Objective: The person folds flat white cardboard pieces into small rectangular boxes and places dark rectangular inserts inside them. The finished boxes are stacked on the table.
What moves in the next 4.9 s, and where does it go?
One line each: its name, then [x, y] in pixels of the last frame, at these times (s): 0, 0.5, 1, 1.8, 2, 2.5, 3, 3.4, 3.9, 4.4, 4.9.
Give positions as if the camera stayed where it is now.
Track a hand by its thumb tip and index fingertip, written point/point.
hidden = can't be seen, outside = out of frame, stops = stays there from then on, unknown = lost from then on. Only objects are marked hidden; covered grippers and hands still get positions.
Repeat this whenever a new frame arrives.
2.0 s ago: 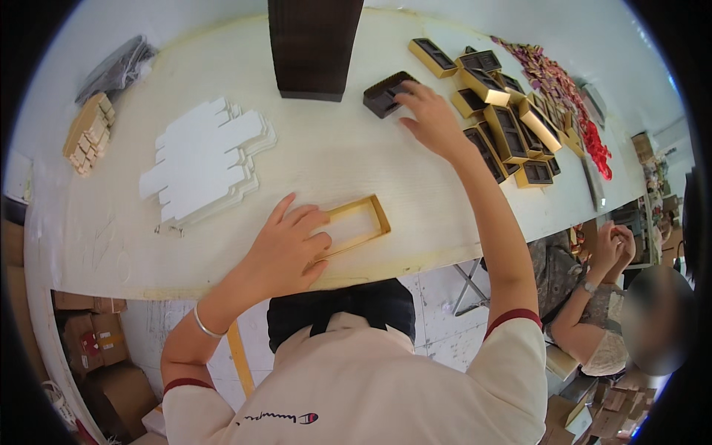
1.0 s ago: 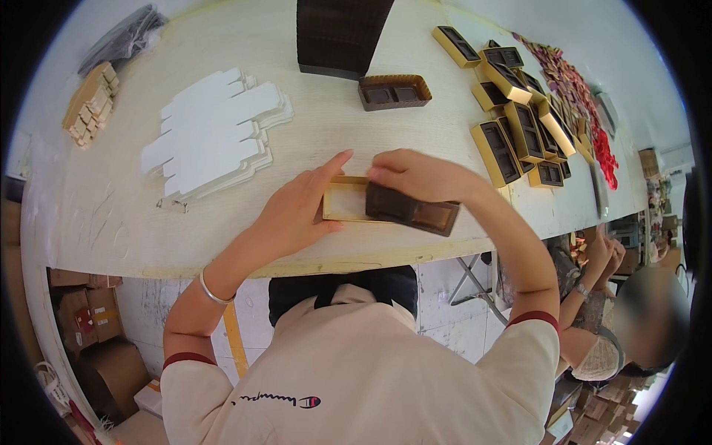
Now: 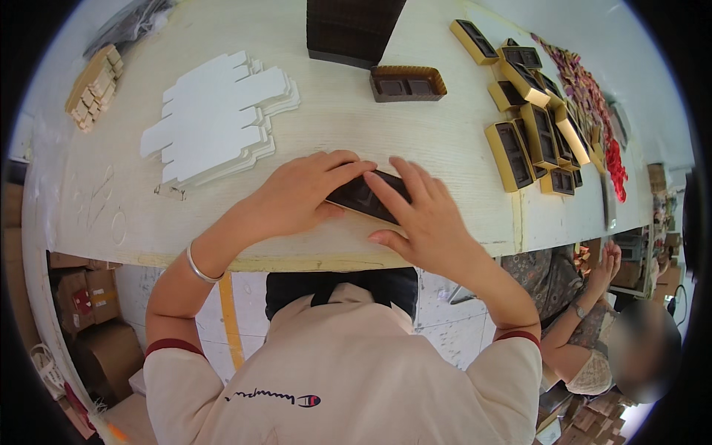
gold cardboard box: [367, 204] [361, 193] [358, 197] [489, 153] stops
dark brown plastic insert: [370, 195] [363, 191] [360, 195] [495, 151] stops
white and gold cardboard box blank: [211, 117] [211, 117] [211, 117] [204, 114] [203, 96] [359, 194] [358, 206] [384, 236] [380, 224] [378, 200] [363, 180]
left hand: [335, 212]/[368, 170] [356, 232]/[384, 164] [350, 226]/[370, 168] [202, 170]/[198, 151] [186, 151]/[189, 137] [360, 236]/[366, 227] [343, 253]/[337, 246] [347, 232]/[350, 198] [341, 195]/[342, 187] [362, 234]/[365, 211] [359, 224]/[360, 214]
right hand: [376, 229]/[372, 176] [393, 231]/[392, 212] [362, 242]/[374, 193] [414, 160]/[417, 130] [410, 168]/[413, 138] [395, 246]/[394, 229] [382, 253]/[379, 241] [363, 261]/[358, 211] [380, 294]/[386, 272] [384, 212]/[397, 195] [379, 242]/[374, 206]

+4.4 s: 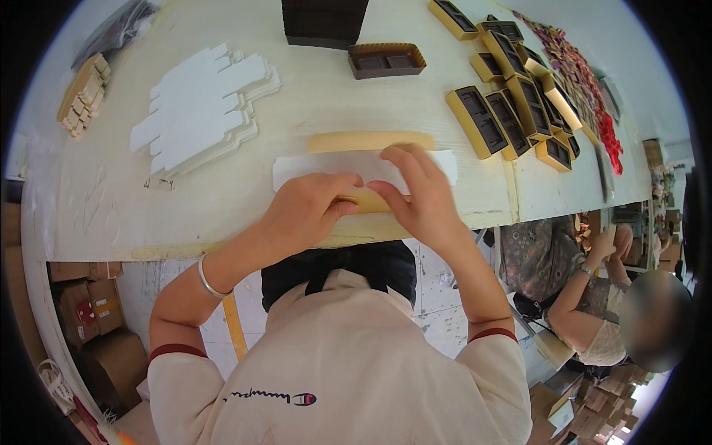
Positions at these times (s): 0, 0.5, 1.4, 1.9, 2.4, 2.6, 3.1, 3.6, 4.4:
white and gold cardboard box blank: [365, 174] [349, 155] [359, 189] [364, 175] [365, 170] [364, 171] [367, 165] [368, 166] [376, 172]
left hand: [352, 210]/[353, 185] [347, 199]/[347, 188] [338, 219]/[345, 208] [330, 196]/[356, 179] [357, 221]/[364, 203] [357, 216]/[352, 210] [358, 221]/[359, 197] [354, 220]/[357, 211] [343, 225]/[347, 223]
right hand: [372, 184]/[383, 165] [370, 218]/[362, 181] [372, 213]/[373, 209] [376, 231]/[372, 217] [369, 215]/[372, 201] [377, 236]/[367, 208] [371, 226]/[381, 202] [377, 226]/[378, 211] [372, 237]/[365, 226]

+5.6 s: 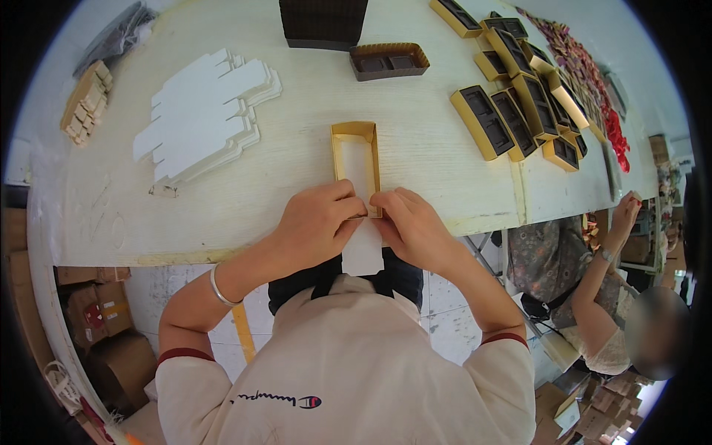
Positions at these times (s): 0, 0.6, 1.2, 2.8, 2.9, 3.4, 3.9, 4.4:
dark brown plastic insert: [389, 61] [389, 61] [389, 61] [417, 55] [414, 86] [372, 132] [355, 114] [346, 100]
white and gold cardboard box blank: [357, 172] [356, 175] [357, 165] [354, 144] [354, 144] [372, 145] [353, 125] [348, 110]
left hand: [358, 220]/[359, 215] [352, 210]/[360, 185] [358, 222]/[357, 214] [338, 169]/[339, 94] [337, 170]/[339, 80] [350, 163]/[358, 95] [332, 141]/[344, 88] [332, 130]/[333, 82]
right hand: [380, 227]/[373, 212] [372, 221]/[385, 204] [379, 221]/[369, 210] [440, 55]/[432, 64] [438, 59]/[425, 73] [372, 98]/[398, 95] [396, 119]/[378, 97] [380, 115]/[365, 95]

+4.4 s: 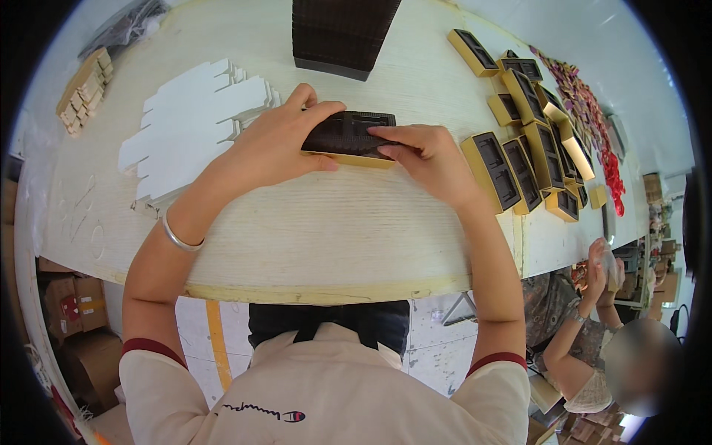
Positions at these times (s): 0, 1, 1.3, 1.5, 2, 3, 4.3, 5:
dark brown plastic insert: [349, 133] [339, 131] [341, 136] [338, 137] [357, 141] [478, 98] stops
white and gold cardboard box blank: [349, 144] [336, 140] [339, 143] [337, 145] [356, 145] [471, 101] stops
white and gold cardboard box blank: [189, 130] [189, 130] [189, 130] [189, 130] [189, 130] [176, 108] [347, 129] [334, 175]
left hand: [330, 166]/[338, 113] [340, 162]/[341, 108] [338, 162]/[345, 111] [337, 165]/[347, 110] [354, 163]/[361, 99] [149, 171]/[153, 154] [332, 168]/[329, 163] [305, 142]/[321, 110]
right hand: [385, 155]/[370, 131] [366, 159]/[352, 139] [366, 160]/[353, 146] [367, 161]/[349, 140] [360, 159]/[358, 105] [437, 107]/[438, 77] [382, 175]/[374, 161] [379, 199]/[368, 162]

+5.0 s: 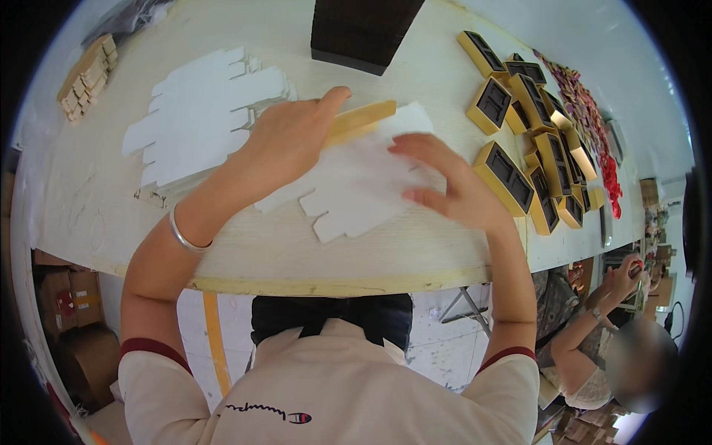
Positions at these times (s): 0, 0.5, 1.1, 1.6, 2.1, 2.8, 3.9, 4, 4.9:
white and gold cardboard box blank: [350, 169] [361, 159] [354, 155] [350, 161] [366, 159] [361, 152] [360, 138] [360, 138] [385, 148]
left hand: [324, 135]/[342, 104] [343, 133]/[353, 125] [340, 198]/[338, 194] [324, 133]/[348, 101] [339, 195]/[352, 181] [356, 199]/[345, 187] [360, 195]/[354, 182] [357, 199]/[352, 186] [356, 196]/[349, 180]
right hand: [399, 195]/[389, 158] [373, 173]/[378, 164] [391, 191]/[385, 182] [397, 168]/[388, 166] [380, 204]/[382, 194] [381, 215]/[371, 187] [375, 194]/[373, 182] [375, 196]/[373, 188] [392, 214]/[397, 202]

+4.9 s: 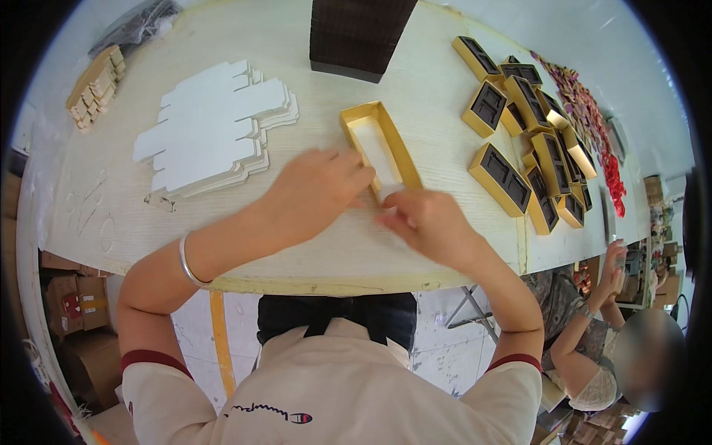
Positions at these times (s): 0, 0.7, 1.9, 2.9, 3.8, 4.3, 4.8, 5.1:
white and gold cardboard box blank: [382, 154] [385, 157] [368, 154] [366, 152] [371, 151] [369, 158] [374, 163] [373, 167]
left hand: [354, 200]/[347, 185] [345, 237]/[372, 192] [364, 200]/[364, 190] [368, 192]/[374, 171] [350, 197]/[341, 189] [357, 216]/[326, 195] [355, 210]/[332, 194] [353, 205]/[334, 194]
right hand: [389, 216]/[394, 205] [400, 203]/[404, 167] [397, 208]/[389, 187] [388, 189]/[390, 170] [386, 199]/[373, 188] [406, 129]/[396, 115] [404, 147]/[402, 138] [409, 113]/[414, 101]

